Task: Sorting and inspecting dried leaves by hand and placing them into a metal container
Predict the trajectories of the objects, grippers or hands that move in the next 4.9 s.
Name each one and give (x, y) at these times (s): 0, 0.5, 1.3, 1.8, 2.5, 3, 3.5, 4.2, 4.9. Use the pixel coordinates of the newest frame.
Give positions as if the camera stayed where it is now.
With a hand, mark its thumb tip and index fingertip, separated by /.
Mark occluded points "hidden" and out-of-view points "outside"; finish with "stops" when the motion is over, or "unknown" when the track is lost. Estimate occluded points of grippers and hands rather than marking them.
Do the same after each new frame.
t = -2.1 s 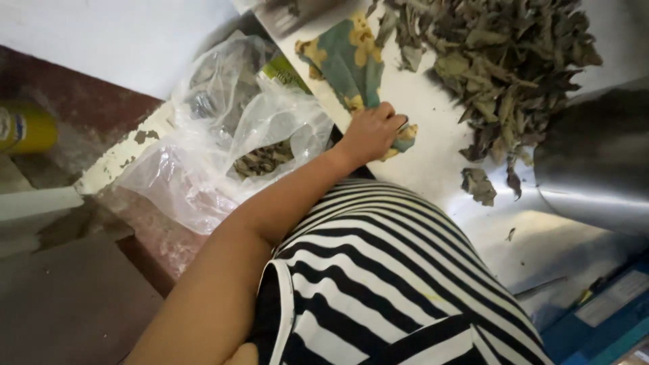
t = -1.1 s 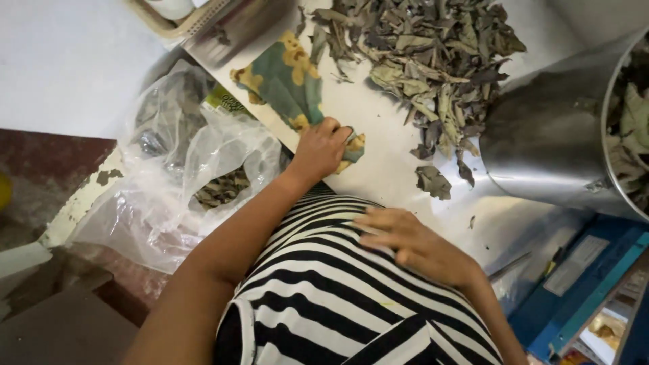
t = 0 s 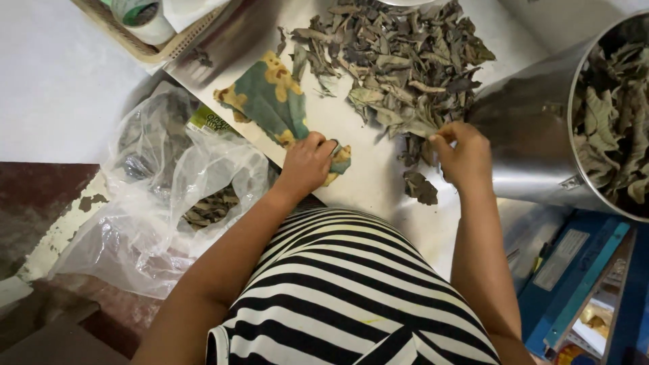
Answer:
dried olive-green leaf: (417, 125) (380, 149) (363, 158) (362, 159) (362, 153) (362, 157) (364, 158) (354, 177) (355, 177)
left hand: (330, 156)/(333, 146) (330, 146)/(331, 137) (353, 151)/(351, 154) (332, 136)/(340, 135) (348, 165)/(356, 169) (351, 173)/(354, 176) (356, 174)/(358, 176) (320, 140)/(322, 126) (343, 189)/(350, 147)
right hand: (432, 140)/(438, 137) (401, 166)/(404, 167) (375, 179)/(372, 176) (375, 179)/(374, 177) (365, 177)/(357, 147) (362, 184)/(357, 145) (361, 191)/(358, 146) (359, 163)/(360, 164) (363, 188)/(366, 179)

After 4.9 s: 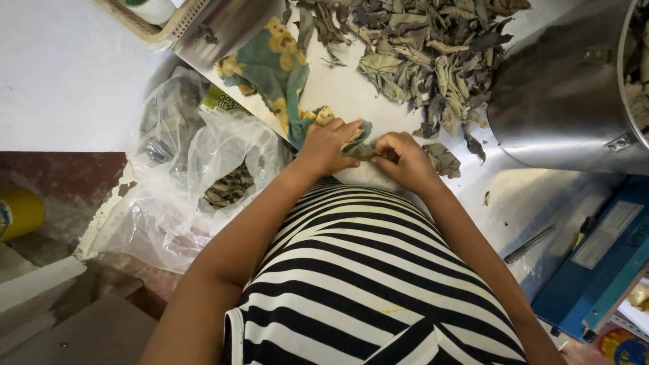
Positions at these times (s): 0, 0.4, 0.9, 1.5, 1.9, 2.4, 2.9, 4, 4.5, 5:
dried olive-green leaf: (368, 152) (415, 126) (362, 128) (362, 129) (367, 127) (369, 132) (365, 130) (370, 134) stops
left hand: (357, 166)/(362, 121) (335, 118)/(329, 102) (339, 105)/(340, 94) (355, 122)/(354, 97) (364, 138)/(379, 115) (360, 126)/(371, 123) (348, 113)/(353, 112) stops
right hand: (377, 163)/(379, 153) (409, 130)/(405, 119) (377, 145)/(367, 132) (367, 150)/(359, 141) (373, 153)/(367, 146) (375, 155)/(365, 144) (378, 150)/(369, 136) (384, 133)/(380, 130) (381, 144)/(380, 139) (385, 167)/(378, 152)

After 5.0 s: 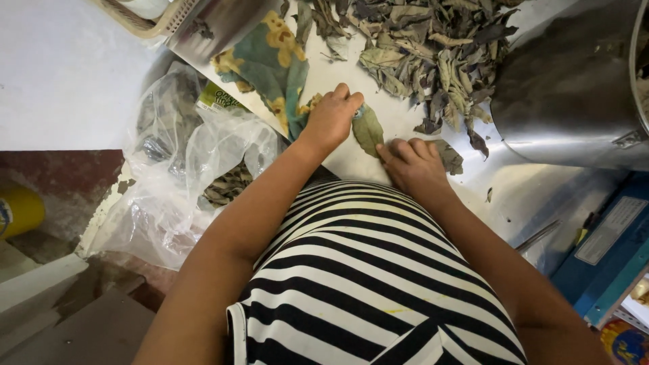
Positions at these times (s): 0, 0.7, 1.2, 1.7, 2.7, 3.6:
left hand: (348, 111)/(354, 109) (388, 138)/(391, 136) (369, 133)/(379, 130) (377, 136)/(378, 138) (374, 147)/(378, 148) (361, 133)/(374, 132)
right hand: (386, 162)/(379, 148) (374, 161)/(383, 158) (378, 157)/(383, 154) (379, 154)/(388, 156) (383, 151)/(396, 136) (380, 158)/(400, 137)

